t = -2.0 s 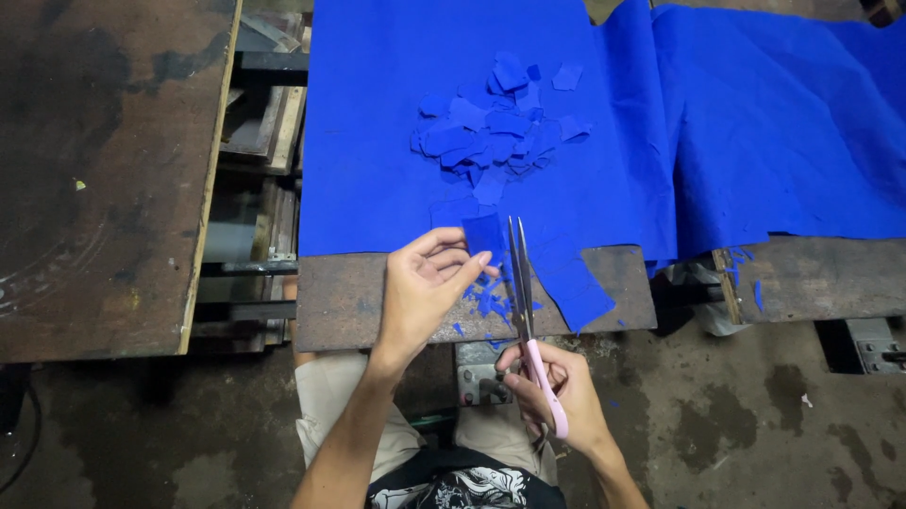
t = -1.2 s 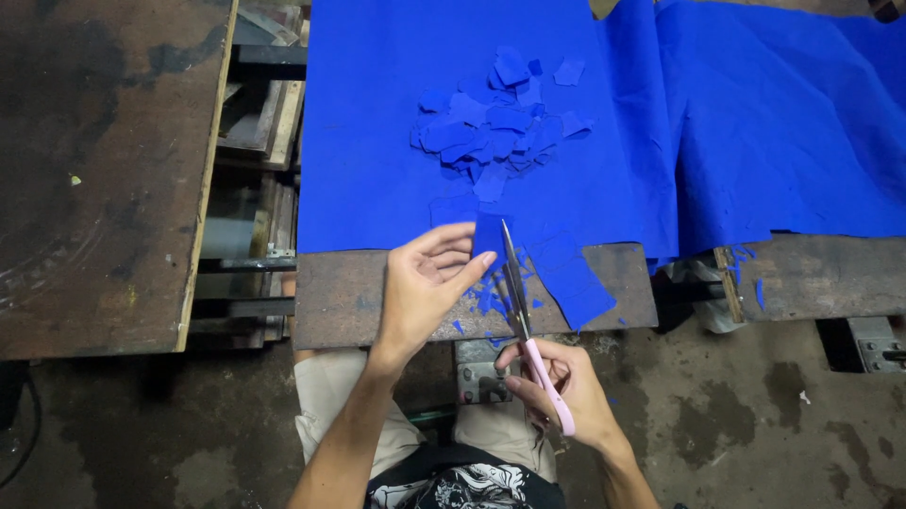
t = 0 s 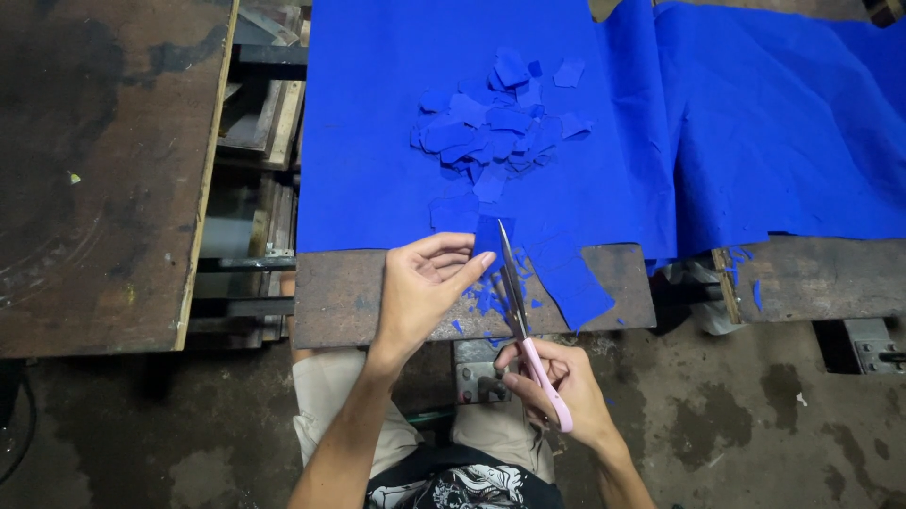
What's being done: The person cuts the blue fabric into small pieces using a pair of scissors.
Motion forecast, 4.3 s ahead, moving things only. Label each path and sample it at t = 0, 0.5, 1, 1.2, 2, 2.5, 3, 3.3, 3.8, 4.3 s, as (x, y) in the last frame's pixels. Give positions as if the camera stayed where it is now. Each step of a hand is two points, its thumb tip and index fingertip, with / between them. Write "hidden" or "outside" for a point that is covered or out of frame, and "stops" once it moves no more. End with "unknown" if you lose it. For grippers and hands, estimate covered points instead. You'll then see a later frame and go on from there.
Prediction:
left hand: (492, 260)/(486, 244) (493, 263)/(488, 249) (493, 262)/(488, 247) (492, 261)/(488, 245) (492, 260)/(489, 249) (495, 259)/(485, 248) (496, 258)/(485, 256) (497, 257)/(485, 259) (500, 253)/(473, 274) (499, 251)/(470, 272)

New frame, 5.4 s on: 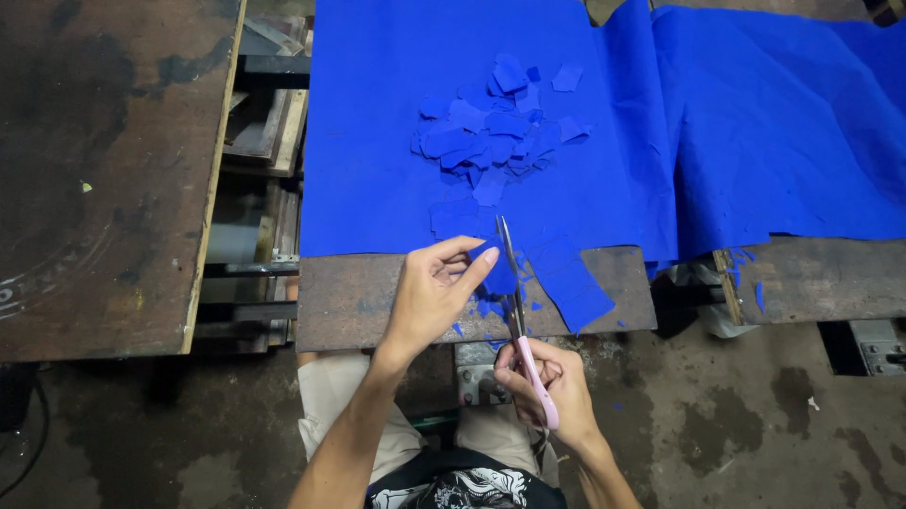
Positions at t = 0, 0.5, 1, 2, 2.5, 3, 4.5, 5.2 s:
small blue fabric piece: (495, 267) (499, 274) (490, 259) (486, 263) (486, 262) (484, 262) (484, 260) (470, 258)
right hand: (492, 370)/(504, 379) (492, 368)/(504, 379) (498, 369)/(500, 369) (499, 380)/(495, 372) (505, 379)/(495, 373) (499, 381)/(501, 376) (514, 371)/(505, 374) (513, 389)/(502, 377)

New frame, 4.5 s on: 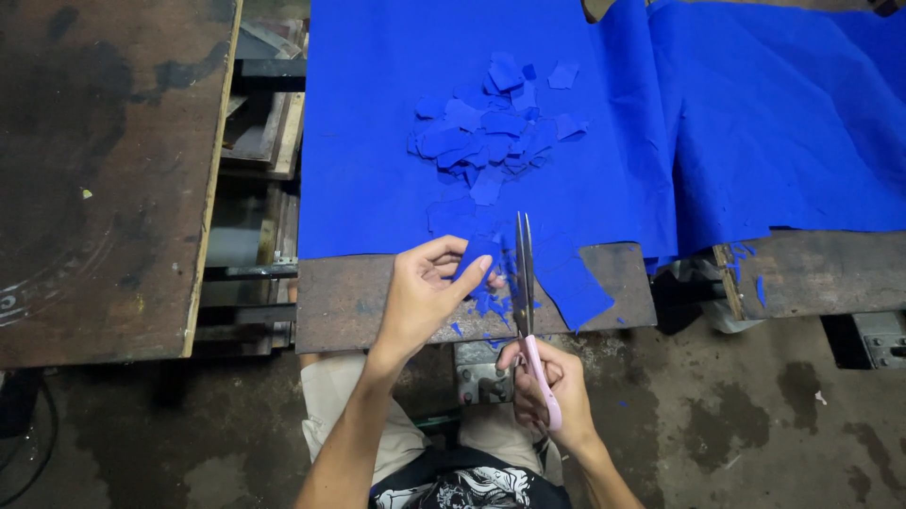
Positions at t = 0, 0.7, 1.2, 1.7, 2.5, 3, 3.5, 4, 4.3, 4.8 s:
small blue fabric piece: (480, 259) (466, 257) (460, 252) (464, 250) (466, 257) stops
left hand: (491, 261)/(492, 264) (486, 258)/(487, 255) (480, 255)/(473, 230) (479, 257)/(482, 245) (483, 261)/(482, 254) stops
right hand: (513, 370)/(504, 373) (513, 387)/(501, 375) (513, 391)/(500, 374) (506, 389)/(487, 370) (497, 385)/(485, 368) (500, 381)/(486, 369) (502, 385)/(485, 369) (505, 374)/(490, 370) stops

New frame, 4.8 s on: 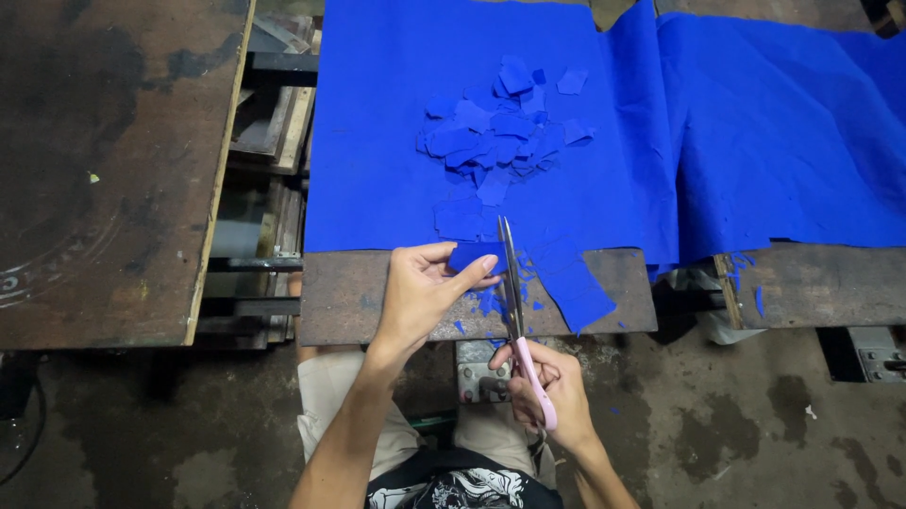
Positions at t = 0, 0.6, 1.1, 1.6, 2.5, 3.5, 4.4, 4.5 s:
small blue fabric piece: (477, 257) (469, 248) (488, 232) (493, 230) (496, 241) stops
left hand: (493, 262)/(496, 259) (489, 256)/(485, 251) (488, 255)/(483, 249) (491, 255)/(484, 241) (498, 267)/(491, 255) stops
right hand: (506, 376)/(497, 373) (508, 369)/(501, 372) (518, 394)/(497, 372) (518, 394)/(497, 371) (508, 393)/(494, 368) (509, 385)/(494, 373) stops

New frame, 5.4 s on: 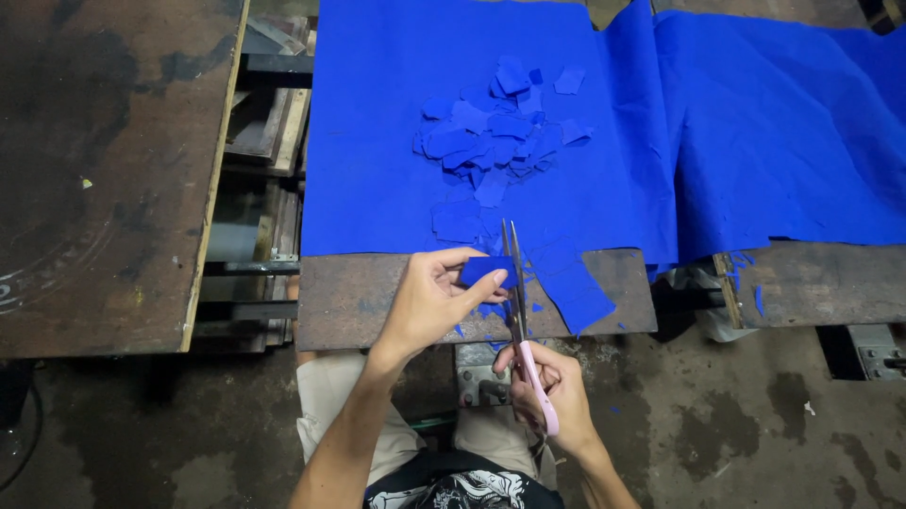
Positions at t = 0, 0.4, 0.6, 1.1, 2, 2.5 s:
pink-handled scissors: (524, 331) (522, 329) (525, 332) (522, 334) (532, 329) (547, 325)
right hand: (507, 378)/(500, 376) (502, 380)/(502, 376) (515, 389)/(496, 374) (508, 392)/(498, 376) (503, 379)/(501, 367) (516, 391)/(527, 341)

